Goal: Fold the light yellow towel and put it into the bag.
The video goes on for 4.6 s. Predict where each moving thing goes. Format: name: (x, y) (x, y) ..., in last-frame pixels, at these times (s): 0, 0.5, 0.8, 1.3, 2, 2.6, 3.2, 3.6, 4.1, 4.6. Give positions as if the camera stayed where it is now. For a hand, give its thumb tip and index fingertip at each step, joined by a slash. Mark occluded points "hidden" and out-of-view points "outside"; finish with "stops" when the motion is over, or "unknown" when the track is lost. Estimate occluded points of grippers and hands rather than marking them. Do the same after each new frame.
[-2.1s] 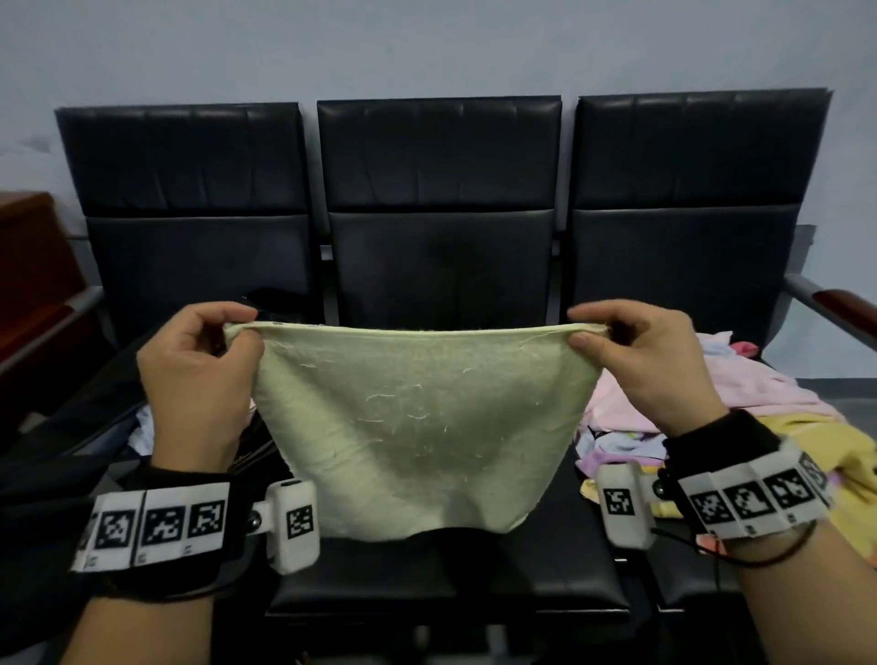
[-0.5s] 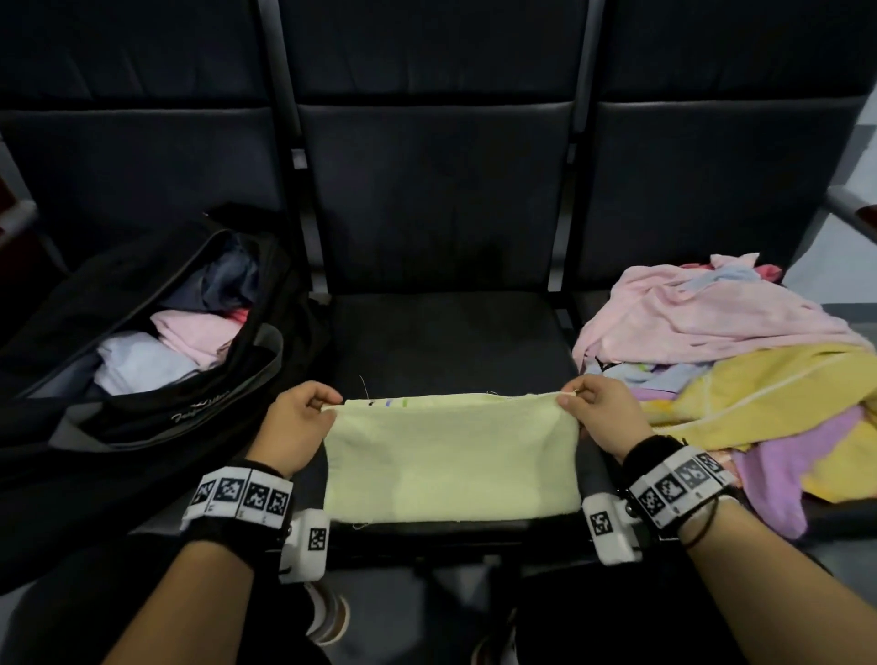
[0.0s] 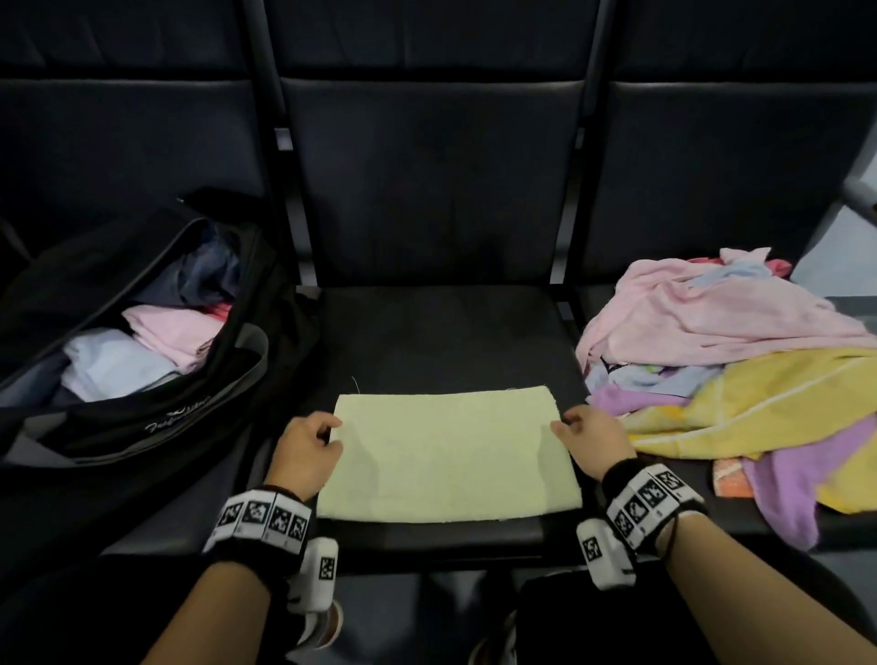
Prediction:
light yellow towel: (447, 455) (470, 460) (456, 464) (411, 467) (405, 463) (407, 453) (412, 446) (434, 462) (429, 468) (427, 471)
left hand: (333, 445)/(341, 428) (348, 484)/(365, 473) (349, 456)/(365, 447) (383, 465)/(375, 436) (336, 484)/(359, 449) (397, 494)/(413, 474) (374, 487)/(387, 468) (385, 463)/(384, 465) (376, 456)/(369, 463) (405, 476)/(407, 406)
right hand: (552, 423)/(562, 425) (568, 441)/(572, 445) (526, 429)/(512, 412) (415, 462)/(411, 436) (449, 536)/(417, 515) (455, 490)/(429, 474) (466, 468)/(452, 456) (473, 448)/(478, 430) (458, 445)/(464, 433) (441, 453)/(450, 427)

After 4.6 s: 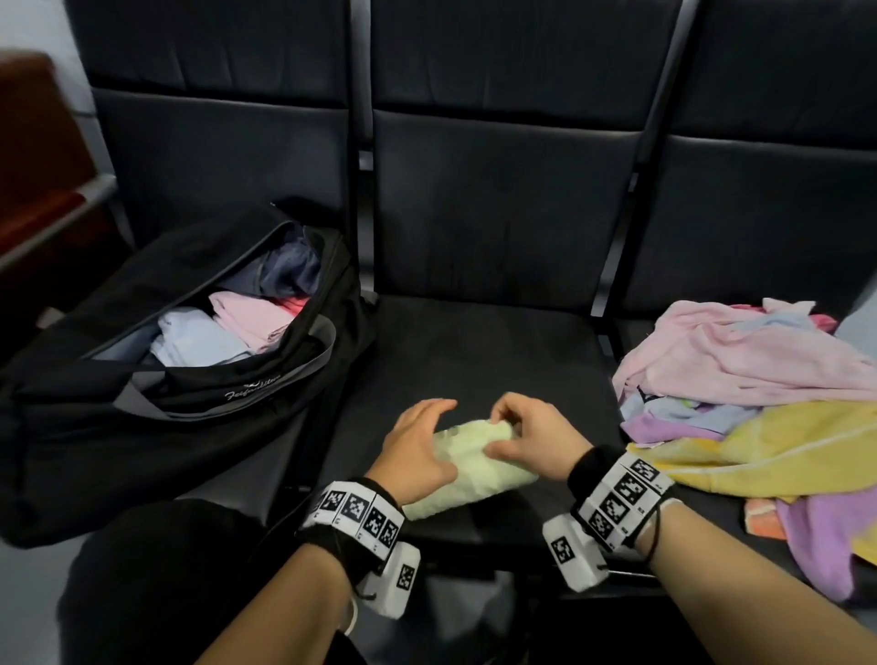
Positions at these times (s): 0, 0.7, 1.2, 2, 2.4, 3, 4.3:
light yellow towel: (470, 466) (341, 378) (161, 285) (103, 349) (118, 367) (120, 374) hidden
black duffel bag: (189, 363) (189, 363) (189, 363) (205, 345) (201, 341) (191, 337) (176, 383)
left hand: (450, 468)/(455, 407) (350, 363)/(346, 335) (92, 314)/(85, 304) (36, 399)/(37, 385) (63, 415)/(74, 393) (62, 400)/(69, 386) (615, 370)/(620, 357)
right hand: (486, 450)/(496, 428) (348, 373)/(353, 330) (180, 284)/(187, 258) (123, 352)/(135, 350) (153, 382)/(124, 339) (177, 401)/(126, 374) (728, 403)/(712, 372)

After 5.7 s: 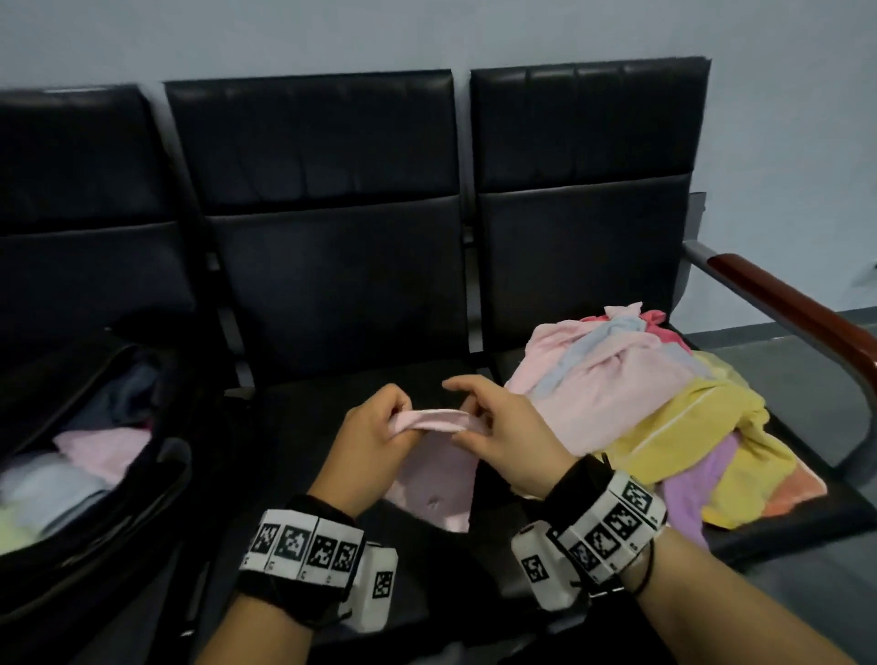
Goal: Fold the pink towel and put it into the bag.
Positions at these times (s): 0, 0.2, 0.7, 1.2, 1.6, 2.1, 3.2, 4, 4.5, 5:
pink towel: (441, 463) (365, 493) (297, 516) (243, 523) (327, 543) (334, 557) (335, 531) (332, 575) (323, 589) (320, 569)
left hand: (420, 425)/(409, 431) (324, 449)/(305, 458) (221, 492)/(215, 500) (23, 476)/(34, 473) (268, 488)/(301, 471) (357, 497)/(349, 508) (312, 446)/(333, 432) (326, 489)/(333, 465) (328, 500)/(340, 479) (272, 491)/(304, 475)
right hand: (450, 436)/(440, 389) (415, 456)/(410, 454) (400, 434)/(386, 439) (428, 494)/(426, 499) (367, 489)/(364, 498) (378, 523)/(371, 523) (392, 474)/(353, 469) (331, 499)/(339, 505) (313, 505)/(331, 503) (360, 553)/(387, 545)

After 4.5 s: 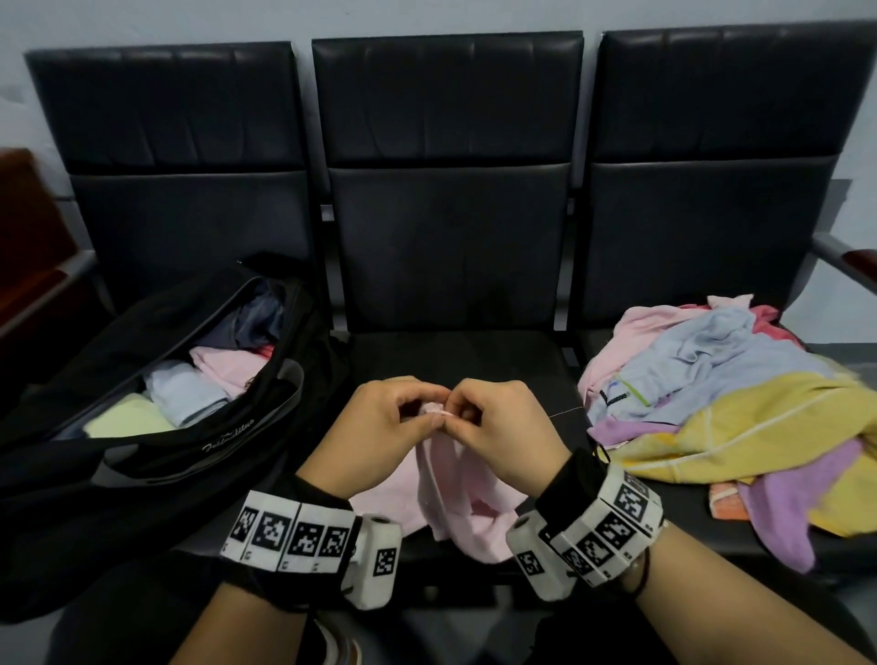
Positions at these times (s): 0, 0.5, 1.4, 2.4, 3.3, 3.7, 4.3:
pink towel: (445, 487) (438, 473) (424, 427) (457, 424) (455, 464) (457, 447) (456, 446)
left hand: (447, 415)/(459, 399) (398, 400)/(427, 390) (285, 338)/(304, 321) (290, 296)/(307, 286) (321, 470)/(342, 468) (343, 412)/(360, 404) (363, 447)/(359, 428)
right hand: (433, 418)/(448, 420) (462, 475)/(487, 472) (566, 366)/(563, 367) (581, 273)/(584, 274) (576, 458)/(580, 458) (560, 405)/(560, 407) (549, 434)/(559, 430)

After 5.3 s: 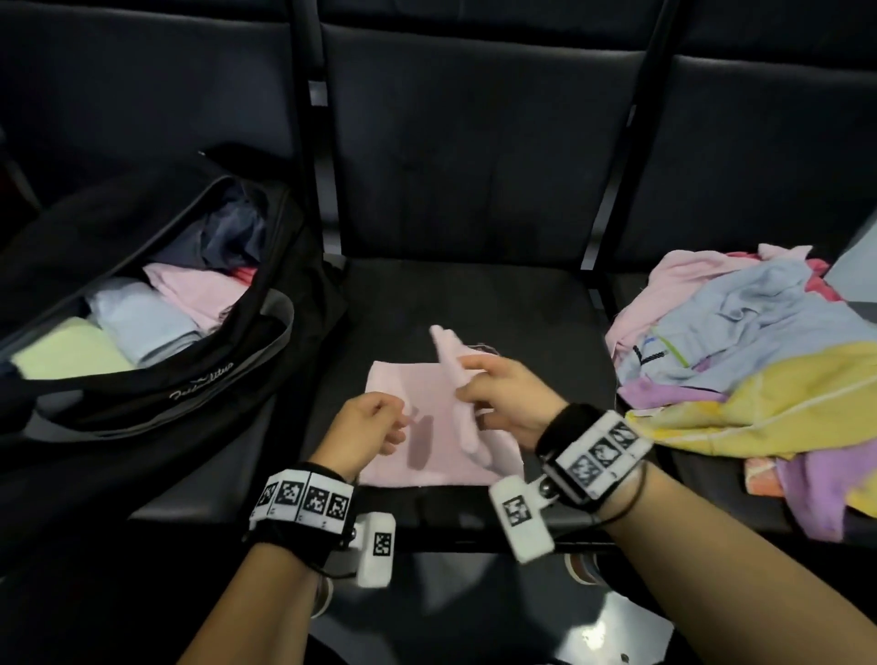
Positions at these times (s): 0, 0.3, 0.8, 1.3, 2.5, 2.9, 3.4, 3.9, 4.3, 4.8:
pink towel: (438, 418) (431, 424) (425, 418) (427, 408) (451, 420) (456, 433) (459, 440) (476, 440) (466, 410) (270, 352)
left hand: (395, 404)/(406, 411) (406, 426)/(390, 393) (366, 431)/(382, 400) (435, 476)/(426, 440) (404, 438)/(394, 434) (403, 414)/(398, 426) (402, 430)/(395, 422) (476, 463)/(484, 389) (469, 412)/(477, 381) (270, 341)/(268, 301)
right hand: (460, 396)/(449, 370) (443, 416)/(442, 391) (459, 459)/(441, 444) (472, 472)/(446, 457) (509, 429)/(506, 417) (501, 416)/(503, 399) (495, 428)/(499, 416) (503, 427)/(491, 404) (483, 384)/(477, 289) (275, 361)/(262, 312)

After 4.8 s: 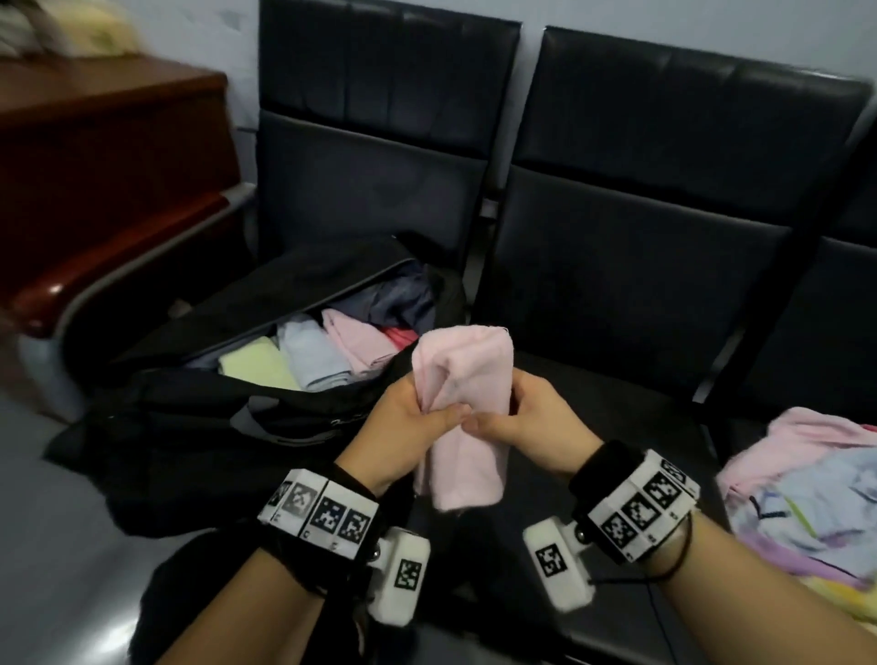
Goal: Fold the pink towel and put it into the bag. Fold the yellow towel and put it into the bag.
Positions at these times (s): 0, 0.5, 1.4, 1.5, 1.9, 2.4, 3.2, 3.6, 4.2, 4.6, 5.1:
pink towel: (463, 415) (325, 314) (245, 382) (247, 380) (226, 374) (192, 374) hidden hidden hidden hidden hidden
yellow towel with white stripe: (843, 601) (843, 601) (843, 601) (843, 601) (843, 601) (843, 601) (843, 601) (843, 601) (843, 601) outside outside
black duffel bag: (260, 384) (260, 384) (333, 375) (335, 376) (312, 360) (297, 352) stops
left hand: (467, 407)/(468, 374) (197, 354)/(204, 363) (163, 418)/(159, 379) (161, 418)/(156, 384) (133, 379)/(76, 318) (123, 368)/(61, 291) (298, 340)/(292, 295) (695, 418)/(694, 398) (832, 581)/(840, 575) outside (766, 432)/(793, 411)
right hand: (467, 424)/(464, 382) (324, 311)/(332, 288) (249, 389)/(239, 331) (252, 383)/(243, 327) (219, 369)/(223, 335) (202, 400)/(172, 367) (426, 351)/(424, 314) (816, 476)/(810, 437) outside/(861, 585) outside (799, 500)/(802, 460)

